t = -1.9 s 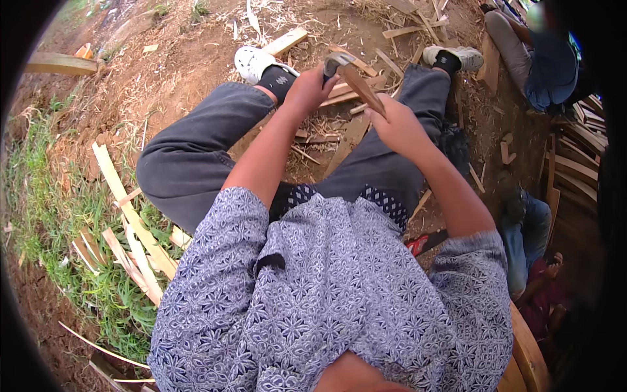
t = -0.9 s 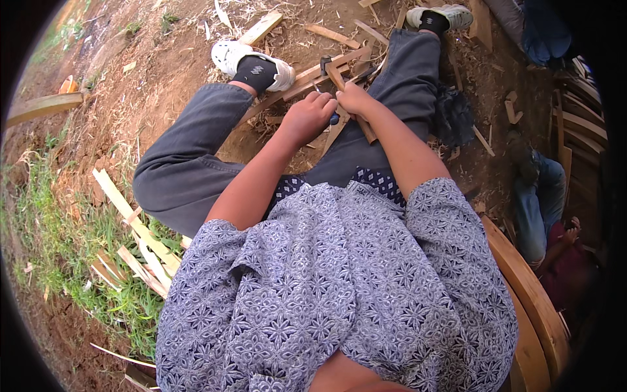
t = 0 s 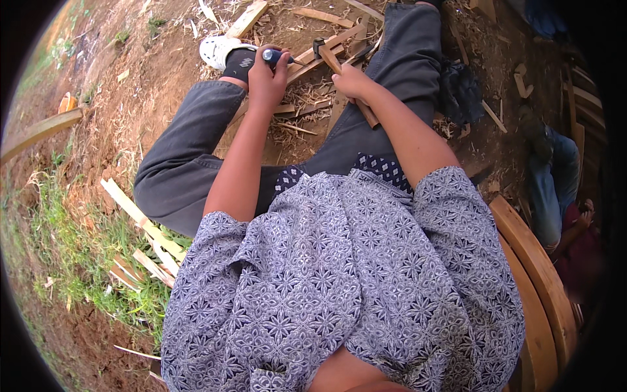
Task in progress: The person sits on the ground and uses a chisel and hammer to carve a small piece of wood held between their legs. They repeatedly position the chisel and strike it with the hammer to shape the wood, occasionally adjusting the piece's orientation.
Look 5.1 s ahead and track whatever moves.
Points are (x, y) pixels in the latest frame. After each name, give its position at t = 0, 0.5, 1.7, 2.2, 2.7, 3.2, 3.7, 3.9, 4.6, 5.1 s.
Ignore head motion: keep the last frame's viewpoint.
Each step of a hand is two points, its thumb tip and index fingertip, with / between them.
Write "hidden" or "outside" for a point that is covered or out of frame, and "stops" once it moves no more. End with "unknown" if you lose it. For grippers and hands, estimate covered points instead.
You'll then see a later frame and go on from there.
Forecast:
claw hammer with wooden handle: (338, 72) (338, 71) (338, 72) (344, 64) (328, 57) (341, 34) (327, 40) (337, 61) (336, 45) (344, 74)
chisel with blue handle: (279, 59) (279, 58) (281, 59) (285, 57) (299, 55) (295, 52) (292, 53) (299, 53) (289, 50) (309, 77)
left hand: (287, 54)/(277, 50) (289, 55)/(278, 50) (291, 54)/(280, 50) (300, 54)/(291, 51) (313, 50)/(302, 43) (311, 47)/(299, 47) (306, 49)/(295, 51) (315, 50)/(303, 48) (305, 48)/(295, 46) (319, 80)/(315, 70)
right hand: (332, 76)/(341, 76) (333, 76)/(341, 77) (333, 76)/(341, 77) (335, 61)/(343, 70) (341, 77)/(344, 70) (335, 63)/(341, 55) (332, 62)/(339, 54) (340, 76)/(346, 67) (330, 60)/(337, 59) (335, 74)/(343, 78)

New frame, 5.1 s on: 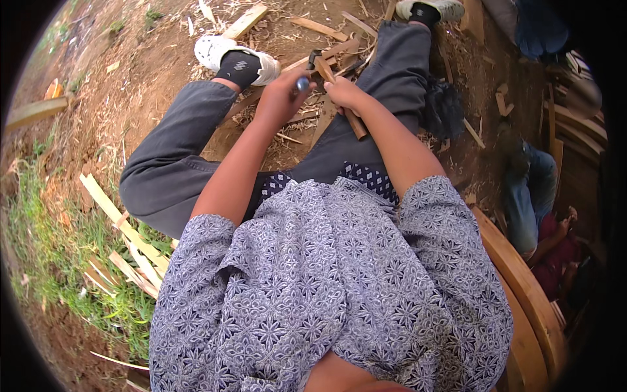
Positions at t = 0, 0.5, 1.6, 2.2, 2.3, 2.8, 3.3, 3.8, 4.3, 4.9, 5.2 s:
claw hammer with wooden handle: (333, 85) (332, 88) (330, 88) (324, 38) (332, 48) (317, 63) (317, 64) (315, 50) (336, 77) (336, 84) (335, 83)
chisel with blue handle: (301, 85) (284, 74) (276, 67) (277, 64) (284, 60) (287, 60) (287, 56) (284, 53) (289, 61) (278, 67) (261, 57)
left hand: (311, 89)/(308, 79) (295, 74)/(290, 67) (284, 65)/(277, 57) (291, 63)/(284, 57) (295, 61)/(288, 57) (300, 59)/(290, 55) (302, 58)/(290, 56) (298, 54)/(286, 53) (303, 64)/(299, 58) (292, 69)/(287, 62) (267, 55)/(257, 47)
right hand: (324, 85)/(332, 89) (324, 85)/(330, 88) (323, 86)/(327, 92) (321, 58)/(325, 56) (319, 65)/(323, 56) (322, 77)/(328, 70) (322, 78)/(326, 69) (309, 68)/(312, 59) (327, 78)/(335, 84) (328, 84)/(334, 89) (328, 83)/(332, 90)

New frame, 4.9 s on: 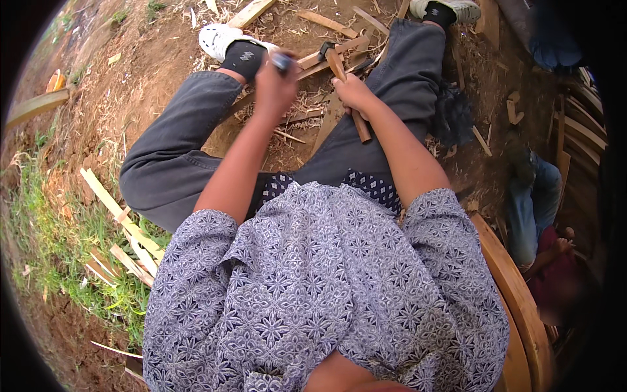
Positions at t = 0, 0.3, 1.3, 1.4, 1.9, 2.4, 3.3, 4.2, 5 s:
claw hammer with wooden handle: (342, 80) (341, 80) (339, 81) (339, 81) (339, 81) (340, 81) (341, 78) (330, 56) (345, 38)
chisel with blue handle: (282, 63) (264, 52) (276, 54) (279, 54) (284, 54) (287, 55) (286, 54) (302, 47) (295, 46)
left hand: (297, 65)/(291, 58) (271, 50)/(261, 42) (286, 53)/(277, 44) (288, 54)/(280, 45) (295, 58)/(290, 48) (299, 58)/(294, 47) (299, 59)/(295, 49) (313, 53)/(305, 44) (308, 49)/(301, 43)
right hand: (334, 80)/(340, 86) (333, 79)/(338, 87) (332, 80)/(338, 84) (332, 80)/(339, 84) (332, 80)/(338, 87) (332, 80)/(337, 86) (335, 74)/(337, 85) (338, 70)/(346, 66) (330, 59)/(338, 50)

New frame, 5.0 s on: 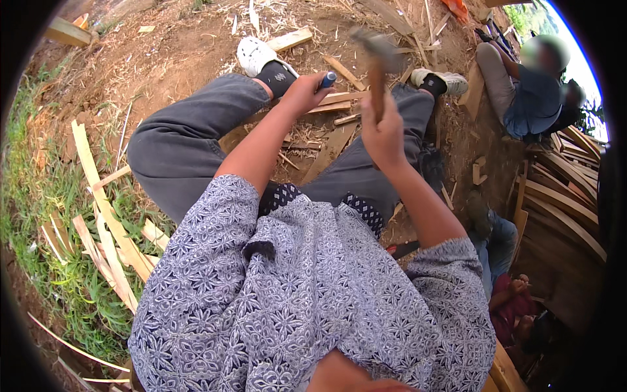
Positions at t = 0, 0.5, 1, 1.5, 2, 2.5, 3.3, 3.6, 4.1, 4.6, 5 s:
claw hammer with wooden handle: (377, 90) (385, 89) (345, 118) (345, 124) (344, 113) (351, 114) (351, 114) (349, 117) (344, 117) stops
chisel with blue handle: (323, 84) (322, 84) (317, 101) (332, 123) (341, 130) (337, 127) (335, 128) (334, 130) (331, 132) stops
long thin wooden strip: (328, 99) (328, 99) (328, 99) (328, 99) (328, 99) (292, 109) (302, 109) (300, 111) (291, 111) (293, 111) (295, 105)
left hand: (333, 90)/(329, 83) (328, 86)/(327, 78) (327, 107)/(327, 100) (328, 124)/(338, 118) (334, 136)/(345, 121) (282, 122)/(282, 107) (283, 116)/(292, 108) (282, 121)/(289, 112) (275, 123)/(288, 116) (274, 122)/(289, 114) (279, 114)/(295, 102)
right hand: (363, 102)/(368, 98) (362, 100)/(367, 97) (337, 115)/(338, 122) (336, 120)/(335, 128) (336, 106)/(326, 117) (337, 111)/(337, 114) (335, 111)/(336, 115) (333, 114)/(333, 117) (329, 116)/(328, 119) stops

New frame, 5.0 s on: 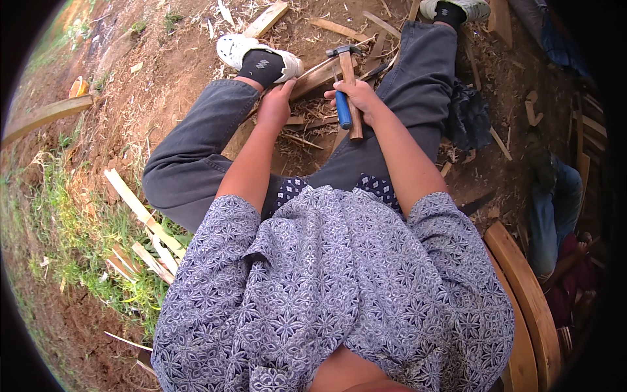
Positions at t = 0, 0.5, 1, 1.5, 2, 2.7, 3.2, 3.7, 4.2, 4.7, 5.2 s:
claw hammer with wooden handle: (350, 81) (350, 80) (351, 82) (345, 86) (350, 73) (349, 73) (349, 74) (349, 74) (351, 73) (359, 74) (397, 123)
chisel with blue handle: (342, 103) (341, 102) (343, 104) (348, 105) (351, 85) (351, 85) (353, 86) (354, 85) (351, 86) (354, 90) (351, 81)
long thin wooden strip: (291, 85) (296, 87) (295, 85) (296, 83) (292, 85) (293, 85) (293, 85) (294, 85) (272, 104) stops
left hand: (283, 97)/(295, 80) (283, 102)/(301, 85) (286, 98)/(301, 84) (287, 102)/(299, 86) (297, 104)/(298, 85) (297, 105)/(299, 85) (296, 105)/(299, 85) (297, 105)/(299, 85) (334, 100)/(334, 70) (349, 96)/(355, 84) (352, 87)/(356, 77)
right hand: (334, 83)/(334, 86) (334, 83)/(334, 86) (336, 85)/(335, 88) (332, 89)/(333, 93) (335, 75)/(336, 78) (335, 76)/(337, 81) (335, 78)/(338, 81) (336, 77)/(339, 80) (341, 75)/(338, 77) (353, 73)/(349, 76) (384, 143)/(387, 142)

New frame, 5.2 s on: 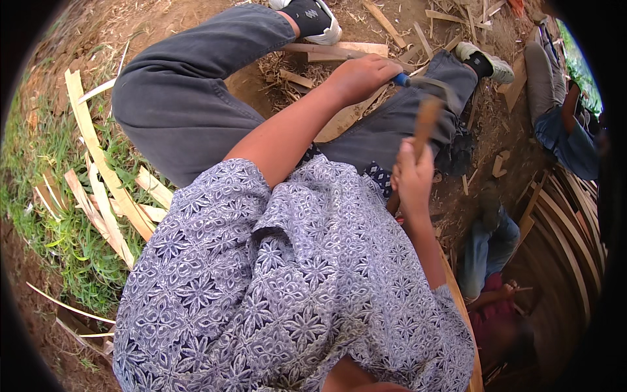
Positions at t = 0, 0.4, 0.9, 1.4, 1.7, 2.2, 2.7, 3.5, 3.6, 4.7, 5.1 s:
claw hammer with wooden handle: (423, 132) (427, 123) (475, 110) (426, 87) (468, 92) (420, 107) (424, 114) (419, 112) (420, 113) (420, 115) (420, 110)
chisel with blue handle: (390, 74) (388, 68) (378, 42) (375, 44) (360, 30) (407, 122) (417, 122) (419, 110) (419, 111) (421, 116) (420, 107)
long thin wooden strip: (309, 48) (309, 48) (309, 48) (309, 48) (309, 48) (309, 48) (309, 48) (100, 98) (100, 89) (304, 36) (287, 39)
left hand: (387, 80)/(397, 74) (386, 75)/(393, 65) (378, 50)/(385, 40) (379, 54)/(387, 41) (363, 32)/(366, 21) (407, 128)/(423, 117) (184, 10)/(181, 3) (69, 148)/(67, 136) (67, 153)/(63, 142) (317, 38)/(316, 37) (292, 43)/(294, 42)
right hand: (404, 144)/(404, 144) (413, 131)/(413, 132) (435, 105)/(434, 103) (414, 94)/(417, 95) (447, 96)/(444, 99) (392, 118)/(400, 108) (405, 117)/(407, 116) (409, 104)/(404, 105) (410, 105)/(404, 105) (410, 110)/(405, 110) (410, 103)/(405, 102)

